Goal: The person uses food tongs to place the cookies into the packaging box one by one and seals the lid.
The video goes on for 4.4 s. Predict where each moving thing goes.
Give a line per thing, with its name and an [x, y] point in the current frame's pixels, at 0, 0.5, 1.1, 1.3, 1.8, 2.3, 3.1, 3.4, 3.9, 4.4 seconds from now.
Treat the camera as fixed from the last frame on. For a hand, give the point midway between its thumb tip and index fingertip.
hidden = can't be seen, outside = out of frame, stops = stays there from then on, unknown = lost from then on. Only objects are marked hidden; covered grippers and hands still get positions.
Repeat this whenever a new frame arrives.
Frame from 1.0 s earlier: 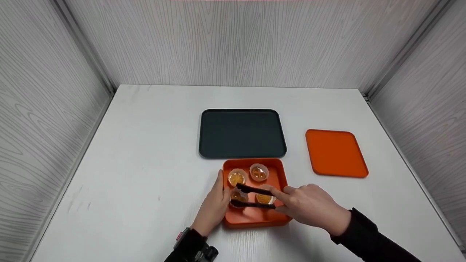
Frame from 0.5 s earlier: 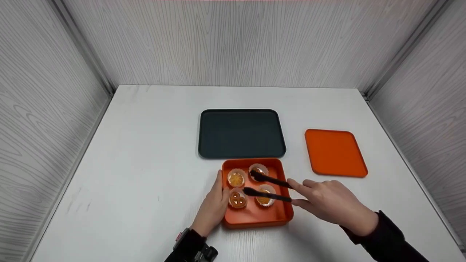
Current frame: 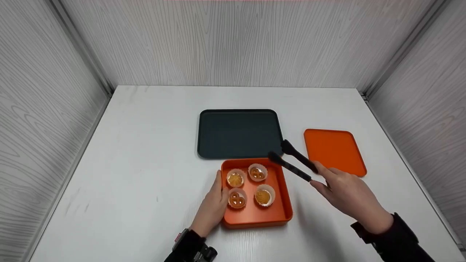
black-tipped metal food tongs: [312, 173] [317, 162] [304, 152] [301, 151] [298, 153] stops
orange square box lid: [335, 152] [335, 152] [335, 152] [335, 152] [335, 152] [335, 152] [335, 153] [339, 148] [349, 132] [329, 135]
right hand: [309, 171] [316, 160] [302, 148] [298, 147] [295, 151] [302, 152] [334, 173] [343, 165] [364, 141] [353, 133]

